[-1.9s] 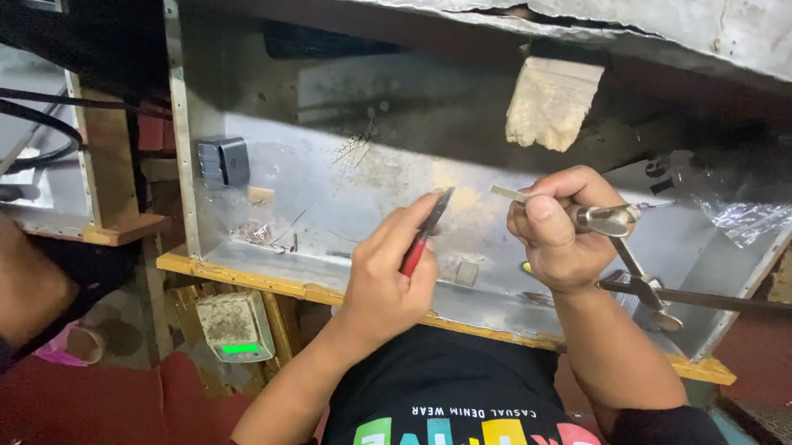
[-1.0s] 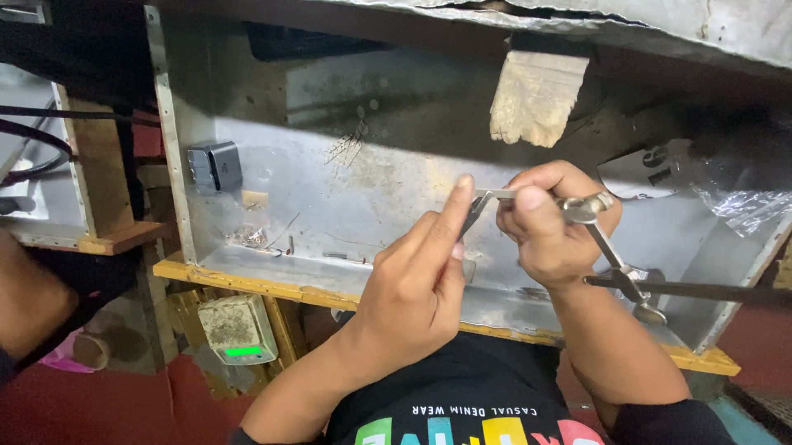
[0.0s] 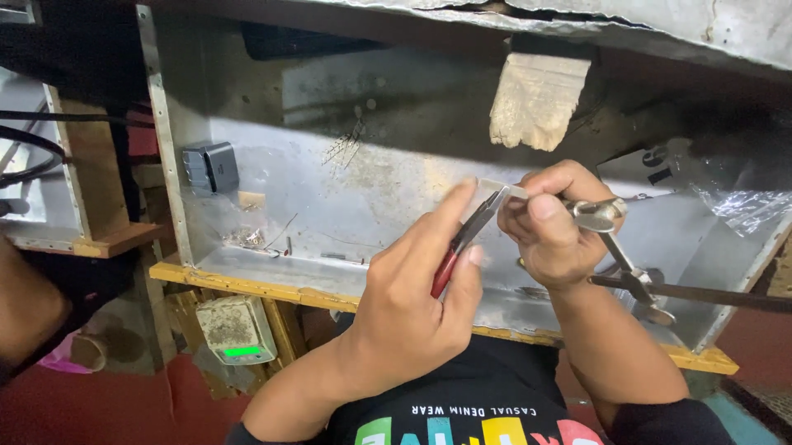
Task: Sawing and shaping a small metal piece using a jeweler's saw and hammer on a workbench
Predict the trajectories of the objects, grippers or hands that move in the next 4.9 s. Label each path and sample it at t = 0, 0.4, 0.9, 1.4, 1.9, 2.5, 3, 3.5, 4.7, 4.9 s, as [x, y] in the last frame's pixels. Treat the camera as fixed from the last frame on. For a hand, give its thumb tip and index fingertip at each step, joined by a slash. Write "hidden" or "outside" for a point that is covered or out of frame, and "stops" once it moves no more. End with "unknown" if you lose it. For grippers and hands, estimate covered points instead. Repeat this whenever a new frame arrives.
red-handled pliers: [462, 240] [434, 204] [424, 191] [412, 182] [422, 180] [439, 176] [442, 174] stops
jeweler's saw: [622, 262] [595, 219] [589, 253] [606, 244] [611, 240] [611, 242] [608, 249] [613, 273] [562, 217] [604, 258]
small metal strip: [502, 188] [478, 144] [470, 134] [466, 131] [470, 132] stops
left hand: [473, 250]/[466, 187] [445, 209]/[444, 137] [433, 198]/[441, 130] [425, 188]/[443, 117] [428, 189]/[446, 118] [429, 194]/[446, 127] [431, 197]/[442, 117] [431, 198]/[446, 126] [427, 196]/[448, 116] [434, 198]/[449, 115]
right hand: [536, 198]/[525, 205] [484, 167]/[522, 202] [473, 169]/[475, 168] [476, 162]/[492, 166] [475, 173]/[487, 178] [507, 158]/[504, 167] [522, 152]/[497, 160] [465, 169]/[503, 173] [441, 160]/[473, 156] [455, 166]/[485, 162]

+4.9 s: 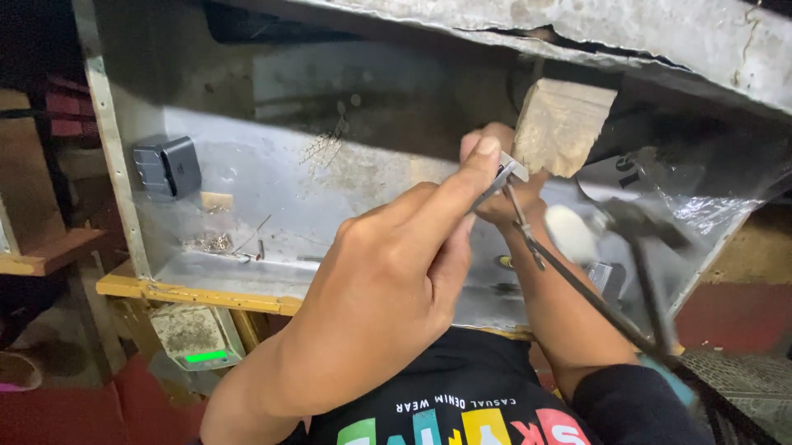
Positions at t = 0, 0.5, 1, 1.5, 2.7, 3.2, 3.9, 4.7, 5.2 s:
red-handled pliers: [479, 201] [478, 203] [474, 206] [475, 211] [488, 217] [493, 217] [490, 217] [479, 217] [489, 208]
jeweler's saw: [603, 272] [561, 227] [620, 258] [558, 223] [598, 256] [562, 246] [589, 258] [599, 225] [580, 234]
small metal strip: [514, 167] [515, 168] [513, 166] [514, 170] [528, 174] [531, 176] [527, 178] [511, 180] [500, 174]
left hand: [460, 228]/[487, 145] [457, 228]/[492, 149] [458, 230]/[487, 151] [460, 232]/[487, 155] [482, 237]/[500, 162] [483, 237]/[504, 161] [476, 237]/[504, 163] [450, 252]/[481, 172] [449, 252]/[486, 179]
right hand: [454, 175]/[483, 170] [444, 164]/[471, 154] [458, 176]/[482, 162] [448, 171]/[469, 154] [462, 187]/[481, 176] [476, 185]/[500, 180] [477, 176]/[496, 181] [473, 160]/[493, 182] [461, 170]/[486, 182]

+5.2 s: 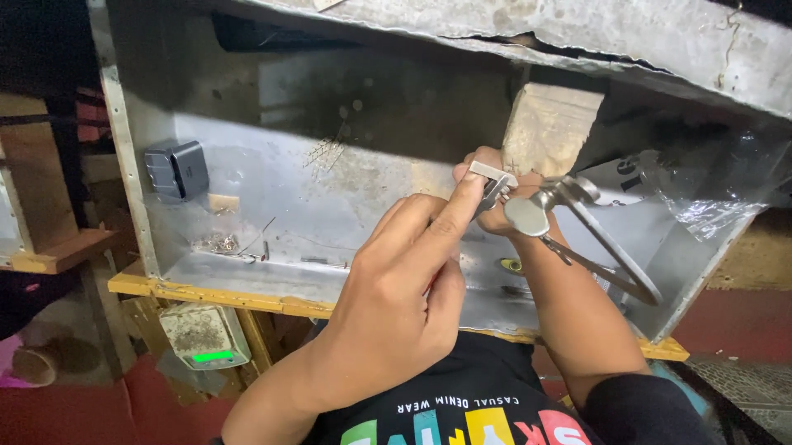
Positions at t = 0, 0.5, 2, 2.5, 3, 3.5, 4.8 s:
jeweler's saw: [579, 235] [581, 241] [559, 232] [603, 268] [553, 227] [538, 225] [544, 221]
small metal strip: [493, 173] [495, 171] [507, 178] [510, 175] [512, 174] [507, 174] [503, 171]
left hand: [445, 248]/[478, 178] [474, 250]/[470, 170] [474, 244]/[483, 165] stops
right hand: [462, 171]/[487, 183] [452, 156]/[486, 180] [495, 189]/[490, 184] [487, 194]/[499, 172] [509, 173]/[499, 172] [481, 180]/[494, 175] [512, 146]/[478, 161]

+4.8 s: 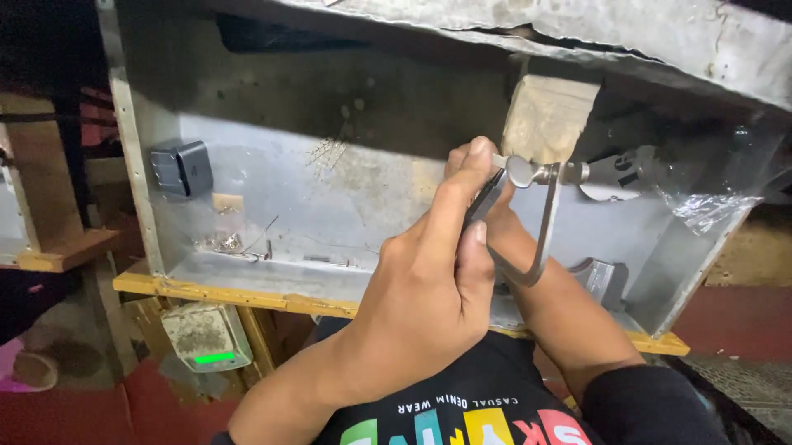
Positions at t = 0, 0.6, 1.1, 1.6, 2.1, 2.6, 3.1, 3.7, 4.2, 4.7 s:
jeweler's saw: [542, 216] [550, 218] [605, 240] [615, 240] [580, 226] [662, 283] [573, 226] [590, 255] [561, 243] [621, 287]
small metal strip: [500, 162] [498, 162] [506, 166] [497, 167] [499, 163] [509, 167] [505, 167] [517, 163] stops
right hand: [509, 144]/[477, 159] [519, 155]/[484, 160] [517, 164]/[503, 174] [511, 218]/[493, 226] [512, 168]/[516, 172] [518, 185]/[505, 187] [548, 179]/[515, 168] [524, 168]/[474, 163] [462, 165]/[480, 172] [527, 161]/[480, 171]

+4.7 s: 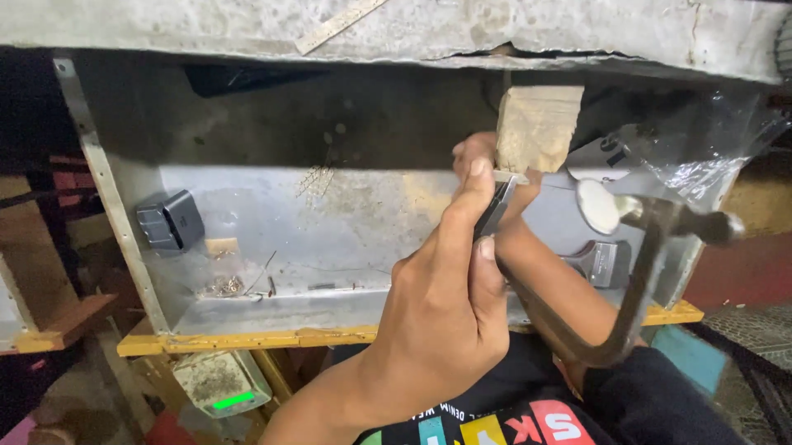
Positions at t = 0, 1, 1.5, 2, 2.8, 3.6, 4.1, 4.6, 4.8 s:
jeweler's saw: [625, 266] [606, 257] [568, 231] [574, 232] [562, 229] [554, 234] [596, 268] [571, 234] [577, 232]
right hand: [511, 156]/[467, 173] [479, 180]/[461, 167] [465, 147]/[452, 161] [489, 161]/[465, 159] [465, 151]/[453, 165] [483, 162]/[452, 169] [491, 156]/[470, 174] [465, 148]/[449, 158] [469, 151]/[454, 155]

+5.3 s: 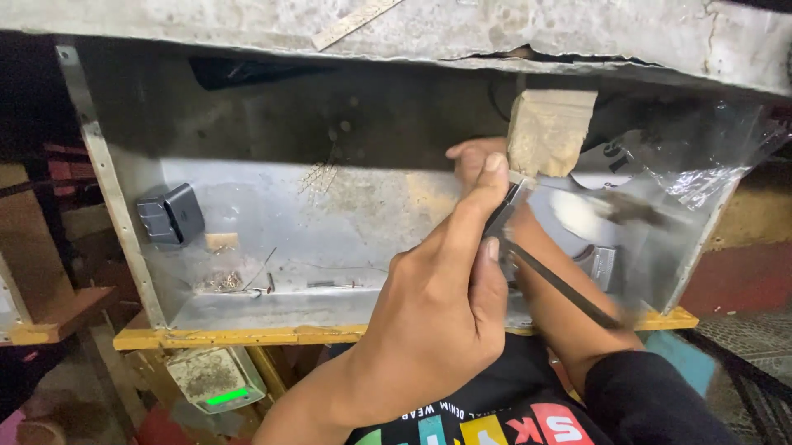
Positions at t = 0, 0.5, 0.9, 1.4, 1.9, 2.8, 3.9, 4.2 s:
jeweler's saw: [603, 250] [576, 238] [566, 235] [639, 277] [559, 228] [607, 235] [582, 208] [584, 210]
right hand: [511, 170]/[464, 172] [474, 146]/[457, 154] [478, 148]/[451, 158] [482, 152]/[448, 152] [447, 163]/[455, 153] [468, 141]/[456, 158] [463, 146]/[471, 157] [484, 131]/[498, 148]

